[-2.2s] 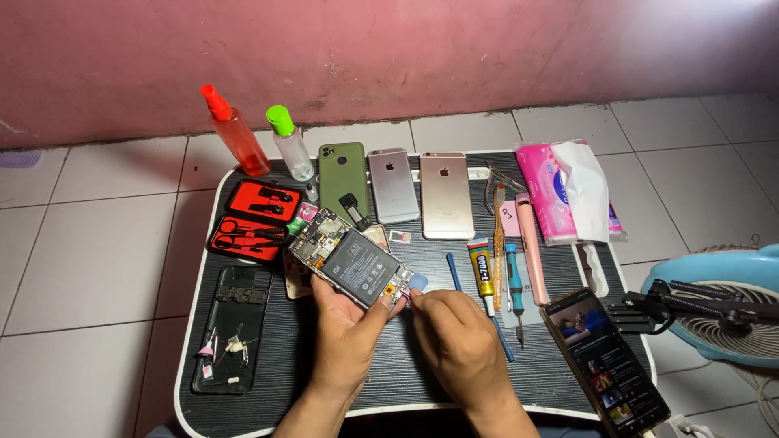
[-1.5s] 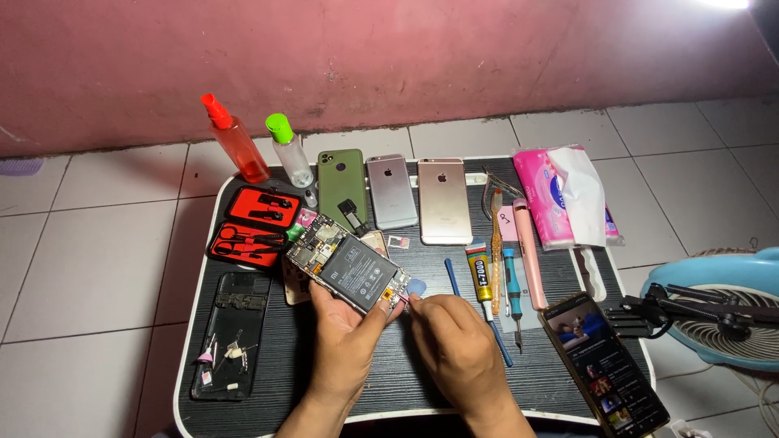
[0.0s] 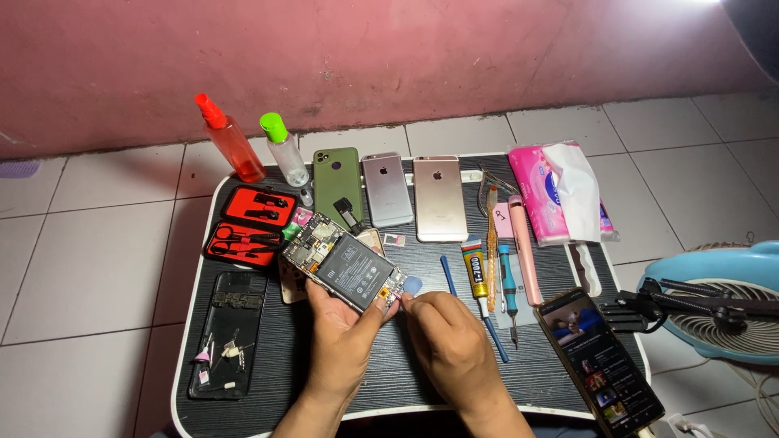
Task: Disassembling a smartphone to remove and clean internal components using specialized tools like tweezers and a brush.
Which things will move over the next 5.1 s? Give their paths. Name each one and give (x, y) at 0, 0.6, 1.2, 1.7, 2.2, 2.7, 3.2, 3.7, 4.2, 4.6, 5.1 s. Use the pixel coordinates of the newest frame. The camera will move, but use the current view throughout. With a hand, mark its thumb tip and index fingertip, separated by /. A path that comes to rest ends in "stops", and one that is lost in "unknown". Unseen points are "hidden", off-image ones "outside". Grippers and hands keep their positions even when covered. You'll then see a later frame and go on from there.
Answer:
opened smartphone with exposed battery: (342, 263) (338, 264) (378, 276) (387, 318) (390, 327) (385, 329) (387, 329) (387, 329) (391, 339) (392, 336) (384, 327)
pink tweezers: hidden hidden hidden (451, 254) (455, 302) (416, 320) (416, 321) (425, 323) (452, 306) (447, 317) (407, 332)
small charging-port circuit board: (391, 291) (387, 286) (437, 271) (389, 261) (379, 272) (370, 276) stops
thin black metal pry tool: (400, 297) (417, 305) hidden hidden hidden hidden hidden hidden hidden hidden hidden
left hand: (381, 300)/(336, 252) (378, 297)/(326, 253) (266, 297)/(378, 270) (394, 300)/(392, 256) (392, 310)/(376, 254) (385, 299)/(372, 266) (383, 300)/(374, 265) (377, 297)/(369, 267) (379, 288)/(390, 270) (374, 290)/(390, 266) (374, 301)/(383, 265)
right hand: (406, 314)/(407, 304) (417, 311)/(420, 302) (441, 282)/(434, 299) (453, 257)/(456, 231) (448, 289)/(427, 272) (399, 309)/(401, 301) (396, 312)/(399, 308) (407, 312)/(408, 308) (431, 297)/(426, 281) (427, 302)/(424, 280) (390, 316)/(389, 307)

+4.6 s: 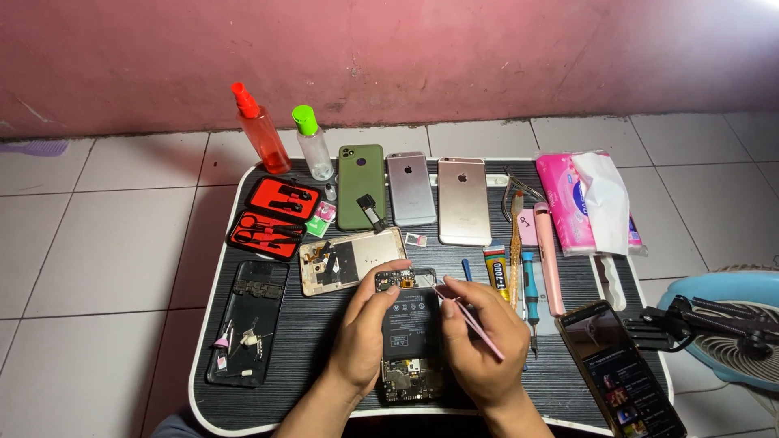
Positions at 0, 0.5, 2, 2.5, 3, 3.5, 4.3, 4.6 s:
pink tweezers: (470, 320) (429, 333) (425, 332) (460, 317) (444, 322) stops
left hand: (394, 289)/(411, 265) (394, 299)/(404, 264) (399, 296)/(404, 263) (407, 301)/(392, 268) (403, 291)/(391, 255) (416, 294)/(402, 254) (409, 298)/(395, 256) (410, 298)/(401, 259)
right hand: (450, 304)/(448, 281) (412, 316)/(411, 306) (410, 314)/(408, 306) (434, 307)/(434, 299) (433, 312)/(427, 295) (432, 314)/(432, 304) stops

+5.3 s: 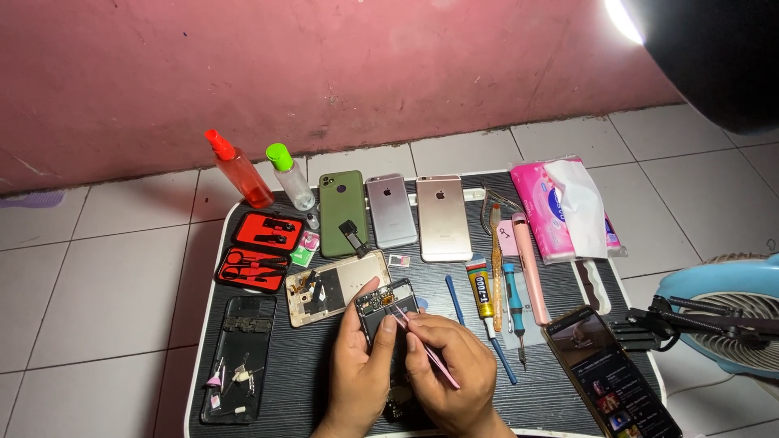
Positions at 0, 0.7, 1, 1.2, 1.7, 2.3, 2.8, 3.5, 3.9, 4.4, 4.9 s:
opened smartphone with exposed battery: (399, 348) (397, 357) (396, 357) (396, 357) (393, 358) (398, 369) stops
pink tweezers: (428, 350) (455, 314) (455, 314) (453, 314) (452, 321) (450, 333) (453, 330) stops
small charging-port circuit board: (376, 299) (388, 299) (386, 299) (386, 299) (384, 300) (398, 314) stops
left hand: (393, 320)/(380, 282) (395, 327)/(387, 281) (394, 327)/(386, 280) (395, 325)/(387, 280) (389, 310)/(388, 286) (404, 329)/(405, 300) stops
right hand: (414, 340)/(412, 329) (436, 309)/(433, 306) (438, 309)/(435, 307) (436, 309)/(432, 309) (434, 318)/(430, 316) (431, 327)/(427, 325) stops

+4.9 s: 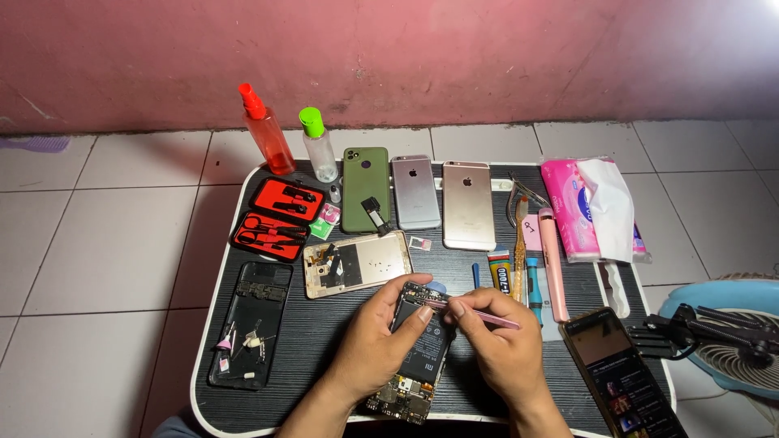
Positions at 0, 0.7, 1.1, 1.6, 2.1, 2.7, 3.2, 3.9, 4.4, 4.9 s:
opened smartphone with exposed battery: (416, 352) (416, 352) (415, 350) (412, 350) (413, 348) (398, 344) (387, 341) (400, 342) stops
pink tweezers: (476, 314) (475, 310) (504, 306) (506, 317) (499, 319) (531, 304) (473, 314) (466, 296) stops
teal precision screwdriver: (534, 293) (534, 293) (534, 293) (534, 293) (534, 293) (534, 293) (534, 293) (558, 318) (463, 345) (444, 346)
small charging-port circuit board: (422, 294) (421, 293) (422, 293) (416, 294) (417, 294) (403, 285) (426, 308) (430, 320) stops
left hand: (427, 310)/(430, 279) (427, 310)/(429, 278) (426, 308)/(430, 279) (401, 292)/(421, 283) (403, 296)/(424, 280) (424, 321)/(406, 255) (422, 351)/(431, 292) (416, 372)/(426, 295) (415, 368)/(422, 314) (415, 366)/(418, 319)
right hand: (455, 306)/(450, 311) (456, 306)/(451, 309) (502, 297)/(493, 295) (504, 309)/(493, 306) (492, 311)/(482, 310) (517, 293)/(509, 280) (471, 331)/(475, 309) (532, 314)/(548, 294) (468, 328)/(535, 285) (464, 333)/(507, 308)

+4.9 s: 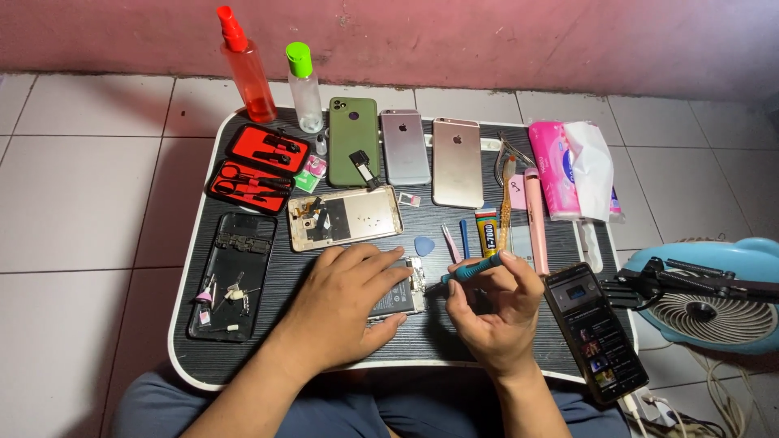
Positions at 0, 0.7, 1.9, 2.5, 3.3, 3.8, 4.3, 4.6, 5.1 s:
teal precision screwdriver: (470, 270) (463, 277) (458, 276) (465, 269) (473, 262) (491, 257) (509, 254) (549, 260) (538, 275)
left hand: (403, 319)/(408, 273) (402, 319)/(406, 272) (401, 320)/(406, 272) (402, 316)/(407, 278) (403, 315)/(406, 279) (420, 292)/(410, 272) (380, 244)/(378, 235) (357, 215)/(367, 200) (401, 312)/(396, 268)
right hand: (453, 287)/(500, 259) (444, 298)/(486, 271) (461, 279)/(478, 266) (471, 279)/(492, 261) (475, 276)/(505, 247) (510, 254)/(538, 243) (518, 257)/(561, 257) (548, 263)/(595, 273) (525, 287)/(535, 300)

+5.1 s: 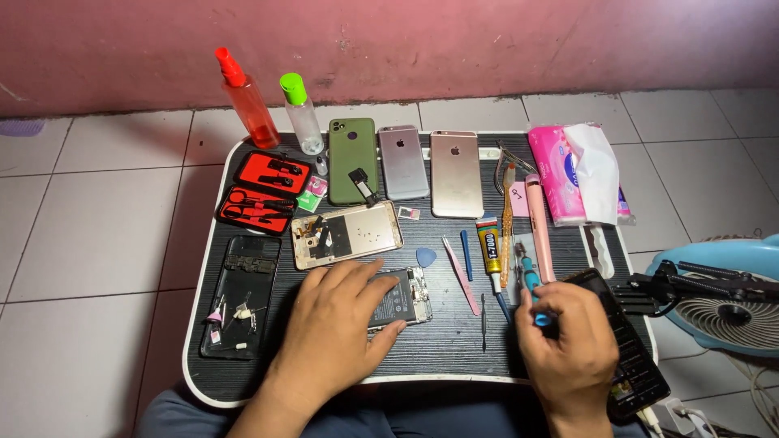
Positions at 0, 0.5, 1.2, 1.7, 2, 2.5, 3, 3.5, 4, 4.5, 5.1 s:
opened smartphone with exposed battery: (385, 302) (381, 302) (400, 302) (406, 310) (405, 311) (406, 311) (362, 286) (381, 274) (440, 218) (437, 177) (425, 183)
teal precision screwdriver: (532, 283) (522, 301) (514, 264) (514, 264) (514, 264) (514, 264) (514, 264) (514, 264) (514, 264) (514, 264) hidden
small charging-port circuit board: (419, 287) (417, 285) (412, 240) (418, 261) (418, 261) (423, 259) (426, 281) (410, 289) (394, 298) stops
left hand: (402, 325)/(395, 281) (395, 336)/(393, 270) (412, 276)/(421, 249) (415, 289)/(425, 265) (415, 290)/(427, 266) (418, 292)/(432, 264) (362, 263)/(348, 230) (379, 256)/(377, 235) (337, 247)/(345, 216) (379, 308)/(377, 274) (374, 304)/(380, 294)
right hand: (527, 295)/(538, 308) (514, 308)/(515, 303) (447, 267)/(433, 235) (439, 267)/(431, 256) (438, 265)/(432, 258) (448, 259)/(443, 253) (443, 284)/(441, 275) (374, 341)/(416, 257) (471, 264)/(466, 187) (460, 213)/(453, 156) (454, 224)/(450, 169)

